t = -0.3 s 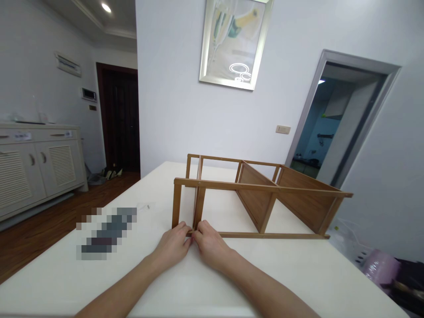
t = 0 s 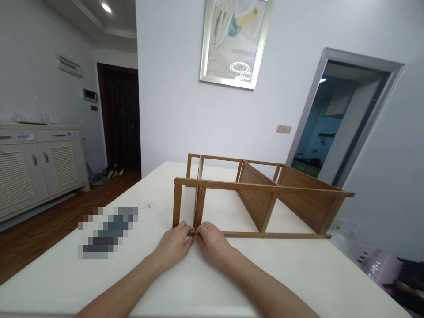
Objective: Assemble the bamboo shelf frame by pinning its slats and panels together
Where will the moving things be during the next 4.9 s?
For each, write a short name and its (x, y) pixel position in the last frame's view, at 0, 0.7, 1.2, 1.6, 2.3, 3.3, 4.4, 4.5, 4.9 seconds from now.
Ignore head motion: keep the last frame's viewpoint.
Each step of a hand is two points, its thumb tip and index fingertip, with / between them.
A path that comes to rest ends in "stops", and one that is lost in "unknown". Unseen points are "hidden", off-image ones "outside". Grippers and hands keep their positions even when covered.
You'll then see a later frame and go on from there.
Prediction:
bamboo shelf frame: (254, 196) (255, 195) (255, 196) (252, 196) (241, 190) (242, 194) stops
small metal hex key: (194, 235) (196, 237) (194, 236) (195, 239) (255, 230) (240, 240) stops
left hand: (192, 236)/(194, 233) (190, 236)/(192, 232) (186, 233)/(192, 233) (179, 227)/(186, 229) (192, 220)/(193, 221) (236, 240)/(235, 235) stops
right hand: (199, 235)/(196, 236) (202, 241)/(199, 245) (204, 244)/(199, 246) (206, 243)/(198, 242) (260, 234)/(255, 236) (248, 241)/(244, 245) (248, 238)/(243, 241) (248, 238)/(243, 241) (246, 238)/(245, 244)

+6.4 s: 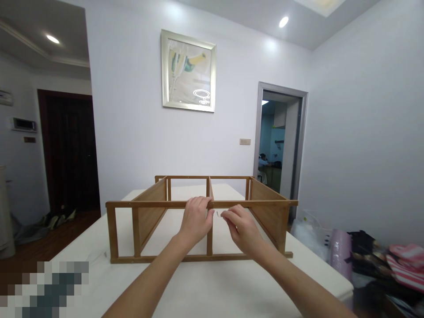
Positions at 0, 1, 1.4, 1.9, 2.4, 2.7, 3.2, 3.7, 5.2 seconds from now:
bamboo shelf frame: (210, 210) (210, 209) (210, 210) (209, 210) (209, 210) (209, 210) (211, 210) (196, 209) (194, 208)
small metal hex key: (221, 215) (215, 204) (215, 204) (215, 203) (215, 204) (215, 205) (206, 205) (237, 206) (263, 215)
left hand: (211, 208)/(213, 200) (215, 205)/(215, 202) (215, 206)/(215, 202) (215, 205)/(216, 203) (213, 204)/(215, 202) (211, 207)/(213, 202) (206, 203)/(206, 202) (182, 196)/(186, 199) (264, 219)/(263, 211)
right hand: (227, 217)/(220, 220) (223, 203)/(215, 207) (224, 203)/(214, 207) (223, 202)/(216, 207) (224, 203)/(220, 210) (223, 203)/(219, 209) (211, 203)/(208, 209) (241, 206)/(239, 208) (274, 218)/(266, 220)

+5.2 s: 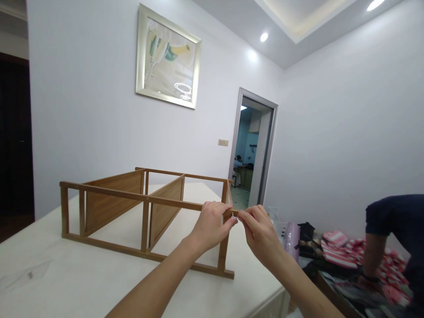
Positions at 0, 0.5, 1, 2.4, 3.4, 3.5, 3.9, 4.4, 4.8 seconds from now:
small metal hex key: (235, 215) (228, 215) (227, 213) (226, 212) (226, 212) (226, 212) (225, 210) (227, 212) (227, 213)
left hand: (236, 218)/(235, 211) (228, 218)/(229, 211) (227, 217)/(230, 211) (226, 217)/(228, 209) (227, 216)/(229, 214) (227, 216)/(229, 215) (226, 216)/(229, 218) (226, 215)/(230, 216) (226, 216)/(229, 209)
right hand: (245, 217)/(237, 220) (237, 216)/(230, 221) stops

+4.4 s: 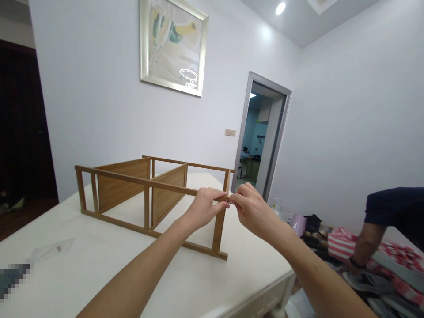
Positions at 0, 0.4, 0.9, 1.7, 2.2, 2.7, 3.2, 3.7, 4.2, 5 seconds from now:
small metal hex key: (229, 200) (229, 200) (229, 201) (229, 201) (224, 202) (212, 233) (210, 253) stops
left hand: (228, 203)/(232, 204) (228, 204)/(232, 197) (228, 203)/(232, 198) (227, 203)/(232, 200) (213, 200)/(225, 196) (204, 200)/(215, 193) (203, 250)/(204, 245) (207, 254)/(204, 249) stops
right hand: (237, 200)/(229, 205) (239, 202)/(229, 206) (238, 203)/(231, 209) (237, 207)/(229, 210) (230, 202)/(225, 207) (218, 231)/(213, 237) (217, 252)/(212, 257) (215, 250)/(209, 254) stops

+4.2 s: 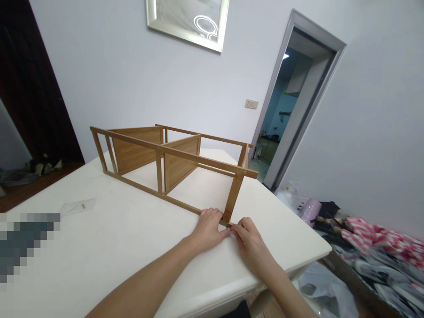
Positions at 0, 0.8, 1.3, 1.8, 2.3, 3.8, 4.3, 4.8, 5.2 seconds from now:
small metal hex key: (230, 229) (230, 229) (229, 228) (230, 229) (230, 229) hidden hidden (182, 234) (177, 241)
left hand: (229, 230)/(224, 225) (228, 229)/(223, 226) (227, 228)/(224, 225) (228, 228)/(225, 226) (228, 229)/(225, 225) (193, 200)/(198, 198) (169, 208)/(177, 207) (147, 193)/(157, 195) (171, 236)/(179, 238)

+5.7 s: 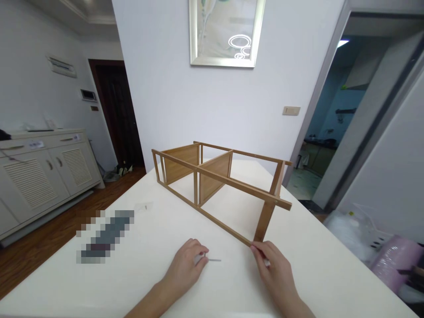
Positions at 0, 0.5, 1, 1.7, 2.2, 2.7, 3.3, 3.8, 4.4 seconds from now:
bamboo shelf frame: (215, 178) (214, 177) (233, 177) (229, 174) (226, 178) (227, 177) (232, 171) (236, 163) (231, 165)
left hand: (205, 257)/(210, 255) (185, 204)/(182, 196) (189, 199)/(191, 191) (197, 200)/(196, 197) (194, 203)/(194, 203) (189, 203)/(190, 205) (194, 193)/(188, 188) (193, 167)/(189, 161) (196, 146)/(195, 135)
right hand: (253, 249)/(250, 247) (260, 228)/(265, 221) (292, 207)/(296, 207) (287, 201)/(289, 199) (288, 202)/(288, 205) (270, 211)/(265, 210) (288, 201)/(285, 194) (306, 171)/(299, 165) (287, 147)/(282, 140)

